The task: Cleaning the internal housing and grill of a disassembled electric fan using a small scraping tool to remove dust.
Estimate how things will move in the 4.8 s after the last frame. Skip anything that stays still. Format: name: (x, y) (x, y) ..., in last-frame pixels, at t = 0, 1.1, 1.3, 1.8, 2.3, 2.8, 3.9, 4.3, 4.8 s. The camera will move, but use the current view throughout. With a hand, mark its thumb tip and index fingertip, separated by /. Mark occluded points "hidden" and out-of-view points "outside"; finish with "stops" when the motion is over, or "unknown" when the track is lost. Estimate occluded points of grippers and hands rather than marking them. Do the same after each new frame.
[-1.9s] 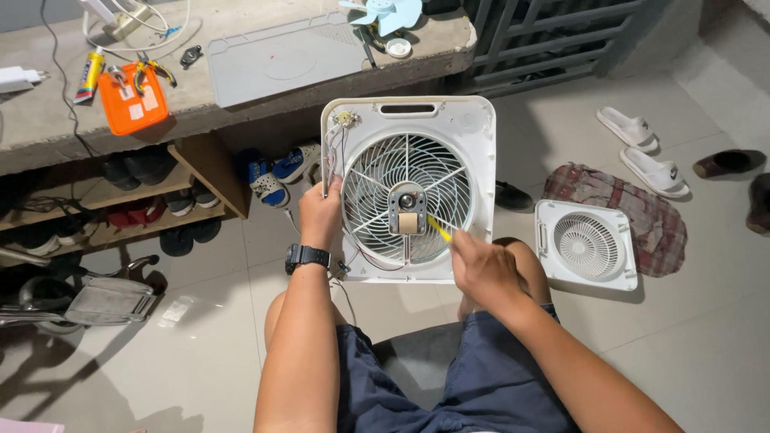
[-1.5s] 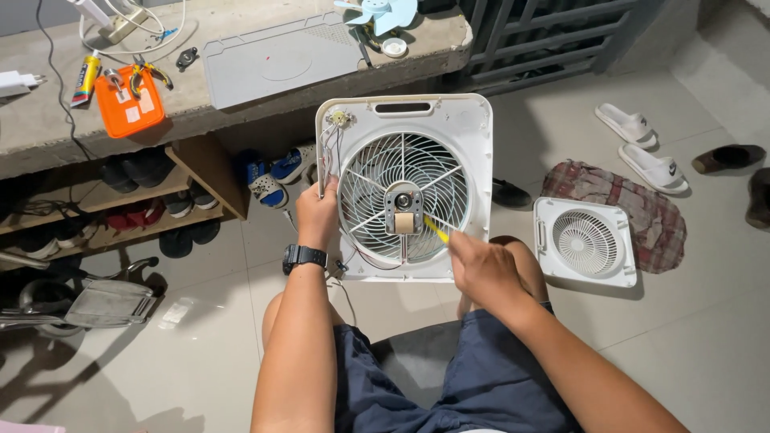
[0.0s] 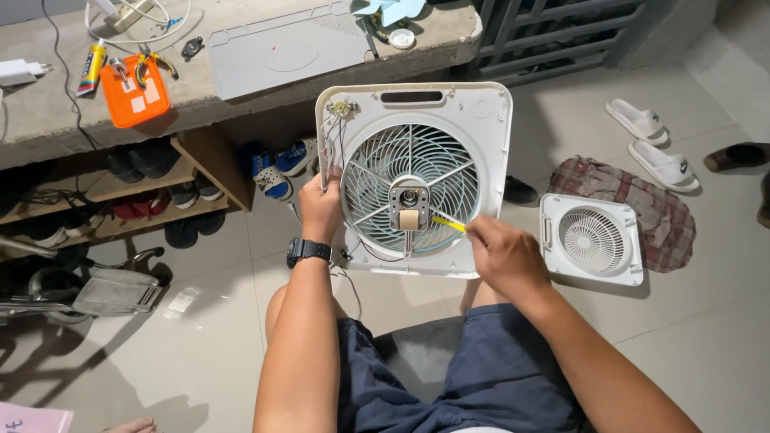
yellow toothbrush: (452, 224) (454, 198) (459, 214) (450, 226) (437, 234) (453, 222) (456, 204) (462, 219) (446, 222)
right hand: (474, 238)/(469, 237) (476, 206)/(468, 201) (479, 217)/(472, 211) (477, 244)/(462, 236) (448, 256)/(437, 251) (479, 231)/(470, 226) (477, 199)/(471, 197) (488, 222)/(478, 216) (467, 234)/(455, 227)

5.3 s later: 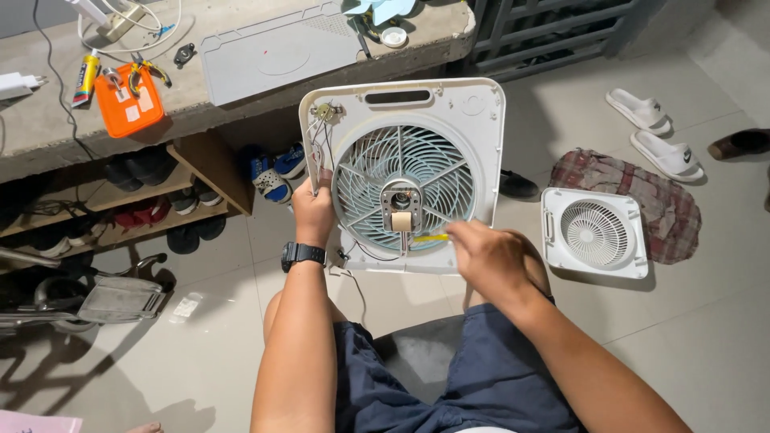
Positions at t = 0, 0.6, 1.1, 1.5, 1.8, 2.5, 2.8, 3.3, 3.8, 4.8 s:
yellow toothbrush: (434, 238) (449, 224) (425, 246) (426, 248) (443, 221) (427, 247) (419, 243) (427, 248) stops
right hand: (454, 236)/(445, 236) (469, 233)/(468, 233) (440, 255)/(439, 251) (443, 260)/(439, 256) (458, 230)/(457, 229) (450, 248)/(442, 246) (435, 244)/(431, 246) (445, 246)/(443, 244) (452, 248)/(443, 246) (445, 248)/(439, 246)

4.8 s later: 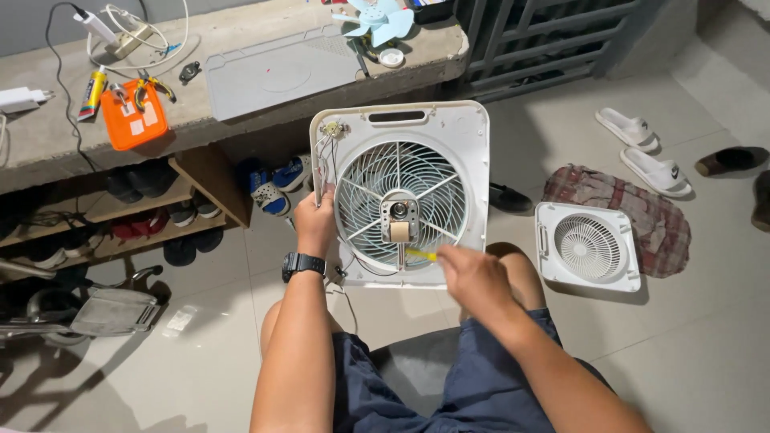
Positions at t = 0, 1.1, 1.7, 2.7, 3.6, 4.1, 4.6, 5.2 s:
yellow toothbrush: (423, 255) (449, 244) (441, 239) (439, 237) (421, 260) (418, 259) (421, 264) (443, 235)
right hand: (441, 260)/(435, 258) (467, 250)/(464, 250) (458, 246)/(459, 246) (456, 243)/(453, 242) (436, 265)/(433, 263) (430, 263)/(426, 260) (436, 264)/(431, 263) (462, 239)/(458, 235)

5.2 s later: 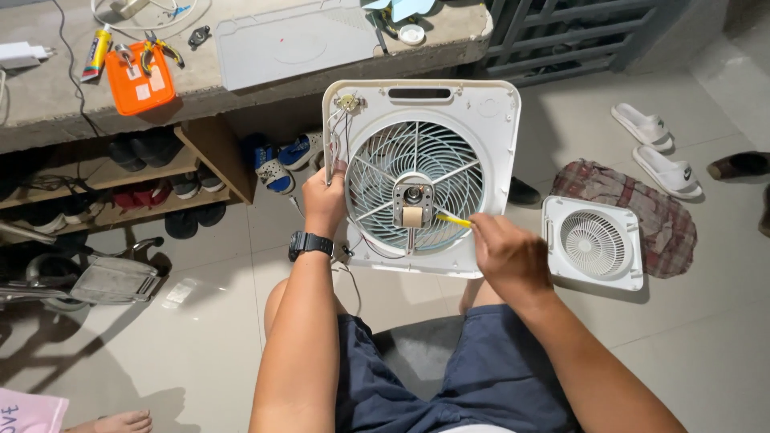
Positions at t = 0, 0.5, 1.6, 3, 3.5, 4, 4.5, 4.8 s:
yellow toothbrush: (456, 221) (431, 248) (444, 247) (433, 243) (435, 238) (431, 245) (431, 249) (456, 222)
right hand: (476, 227)/(472, 222) (442, 252)/(442, 251) (462, 255)/(458, 249) (452, 249)/(441, 244) (456, 238)/(449, 235) (445, 251)/(437, 247) (445, 254)/(438, 249) (480, 227)/(471, 222)

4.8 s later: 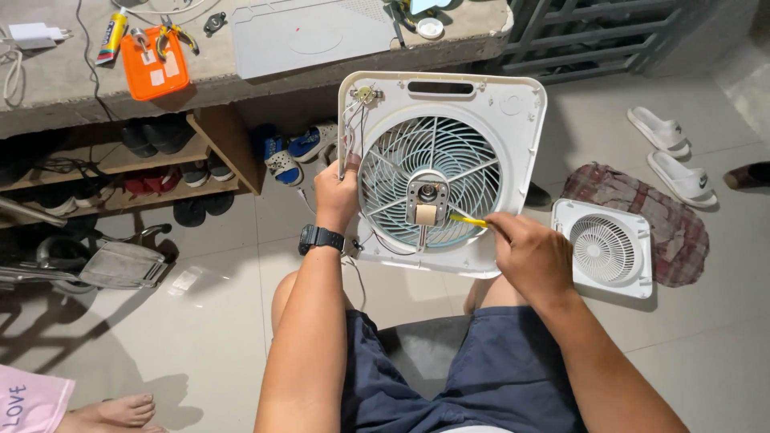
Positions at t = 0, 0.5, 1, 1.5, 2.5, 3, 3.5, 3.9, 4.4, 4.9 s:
yellow toothbrush: (470, 221) (472, 223) (463, 228) (462, 229) (462, 230) (475, 220) (467, 219) (463, 228) (454, 238) (471, 222)
right hand: (495, 228)/(486, 222) (491, 234)/(493, 234) (478, 233)/(480, 235) (475, 235)/(480, 237) (471, 236)/(474, 234) (496, 225)/(496, 226) (482, 231)/(486, 238) (478, 237)/(482, 240) (473, 243)/(478, 248) (488, 233)/(491, 237)

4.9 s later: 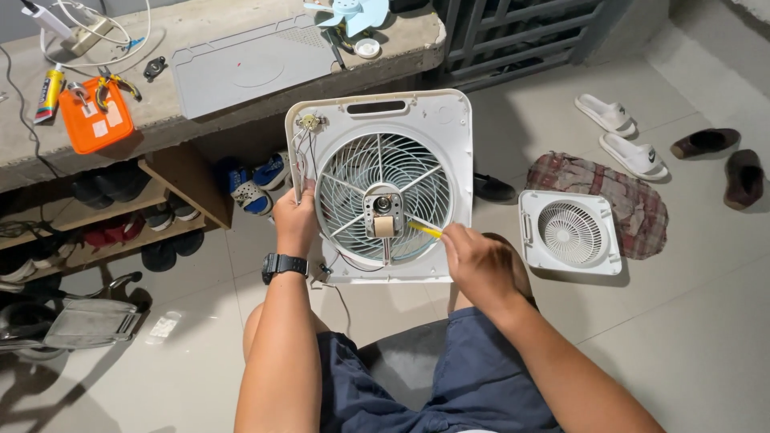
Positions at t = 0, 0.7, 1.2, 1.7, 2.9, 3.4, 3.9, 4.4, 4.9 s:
white fan housing with blue grill: (381, 189) (384, 188) (384, 187) (385, 189) (387, 186) (380, 187) (377, 228) (384, 228) (386, 233)
yellow toothbrush: (427, 230) (426, 225) (408, 252) (418, 245) (440, 229) (549, 149) (399, 188) (386, 206) (447, 126)
left hand: (309, 186)/(318, 200) (309, 185)/(319, 203) (306, 184)/(318, 199) (306, 182)/(316, 198) (303, 182)/(314, 195) (321, 211)/(324, 195) (367, 225)/(374, 221) (374, 223)/(382, 219) (375, 224)/(381, 214)
right hand: (444, 238)/(448, 242) (443, 231)/(445, 234) (423, 249)/(424, 250) (430, 244)/(435, 245) (457, 224)/(455, 224) (545, 178)/(539, 165) (424, 191)/(419, 190) (405, 211)/(403, 213) (456, 151)/(452, 150)

